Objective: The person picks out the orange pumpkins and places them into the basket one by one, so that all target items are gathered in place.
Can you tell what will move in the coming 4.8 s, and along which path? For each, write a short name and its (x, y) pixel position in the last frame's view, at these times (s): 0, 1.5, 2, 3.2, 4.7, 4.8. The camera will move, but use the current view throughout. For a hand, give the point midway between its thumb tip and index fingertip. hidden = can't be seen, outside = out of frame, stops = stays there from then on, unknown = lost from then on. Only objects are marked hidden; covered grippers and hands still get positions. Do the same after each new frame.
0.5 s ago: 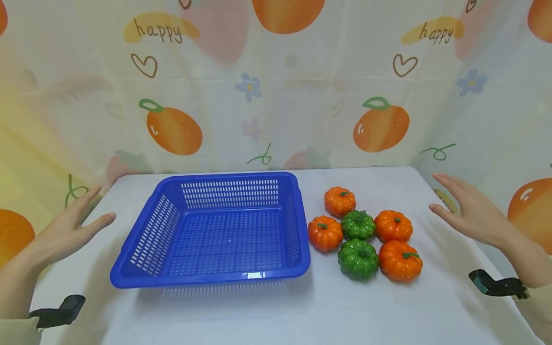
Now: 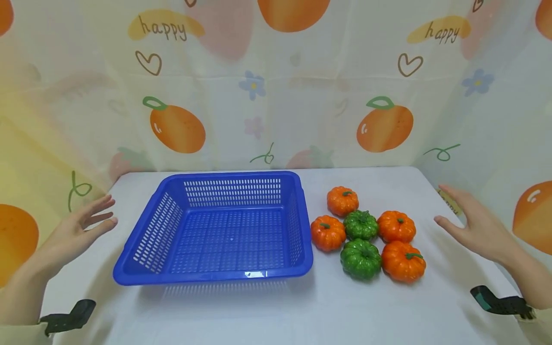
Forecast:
orange pumpkin: (403, 262) (403, 262) (403, 262) (403, 262) (402, 236) (399, 234)
left hand: (110, 208) (132, 228) stops
right hand: (429, 201) (407, 238) (403, 248) (397, 256) (397, 233) (394, 230)

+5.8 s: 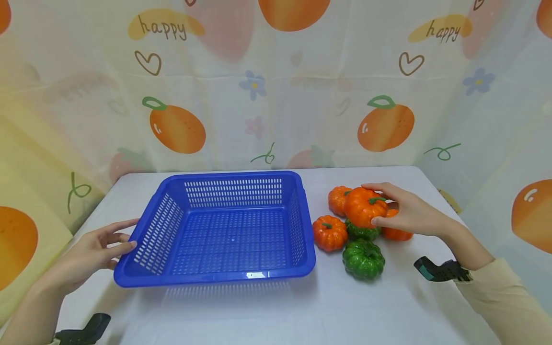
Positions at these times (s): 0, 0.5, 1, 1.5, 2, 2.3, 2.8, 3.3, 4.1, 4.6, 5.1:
orange pumpkin: (366, 208) (349, 196) (329, 183) (302, 178) (275, 178) (262, 179) (240, 187) (227, 196) (221, 202) (214, 207) (212, 213)
right hand: (360, 204) (344, 191) (326, 179) (297, 174) (270, 174) (257, 176) (234, 185) (221, 194) (214, 199) (209, 204) (206, 210)

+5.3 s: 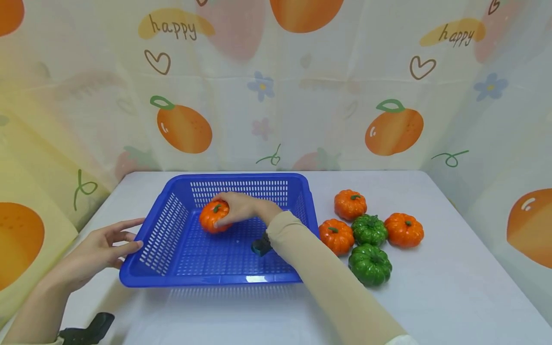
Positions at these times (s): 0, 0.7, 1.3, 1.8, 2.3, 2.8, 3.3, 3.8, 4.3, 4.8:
right hand: (209, 214) (206, 219) (205, 218) (204, 214) (203, 205) (209, 193) (213, 182) (236, 169) (267, 170) (292, 190)

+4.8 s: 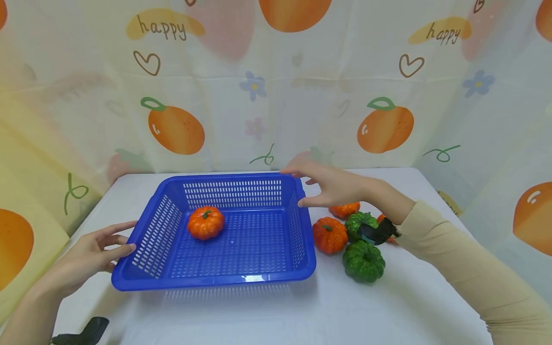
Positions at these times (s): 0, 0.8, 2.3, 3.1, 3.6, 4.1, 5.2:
orange pumpkin: (329, 236) (329, 236) (329, 236) (329, 234) (331, 225) (334, 216) (328, 196)
right hand: (284, 189) (317, 216) (321, 230) (319, 230) (322, 221) (326, 213) (321, 191)

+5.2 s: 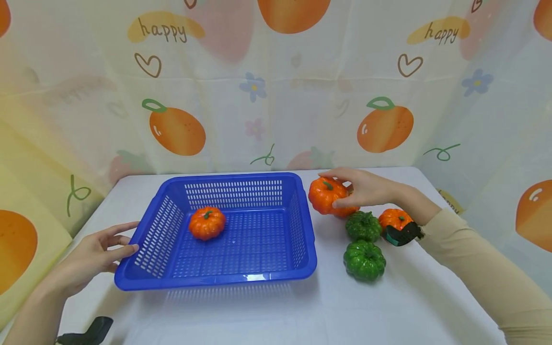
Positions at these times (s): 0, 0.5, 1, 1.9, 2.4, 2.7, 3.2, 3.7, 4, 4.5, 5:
orange pumpkin: (328, 196) (317, 190) (302, 183) (269, 182) (256, 188) (251, 190) (246, 197) (247, 205) (249, 208) (250, 215) (249, 217)
right hand: (321, 190) (309, 185) (293, 179) (261, 177) (247, 182) (243, 185) (238, 191) (239, 200) (240, 203) (241, 210) (240, 213)

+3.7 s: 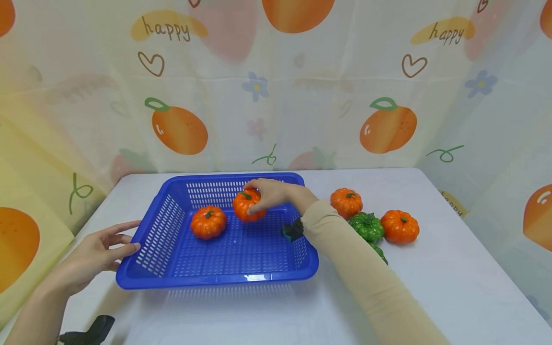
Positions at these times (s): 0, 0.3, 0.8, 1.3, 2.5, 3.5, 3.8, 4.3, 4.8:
orange pumpkin: (249, 205) (251, 208) (251, 215) stops
right hand: (241, 200) (242, 203) (243, 210) (242, 213) (240, 210) (246, 196) (252, 187) (269, 171) (296, 163)

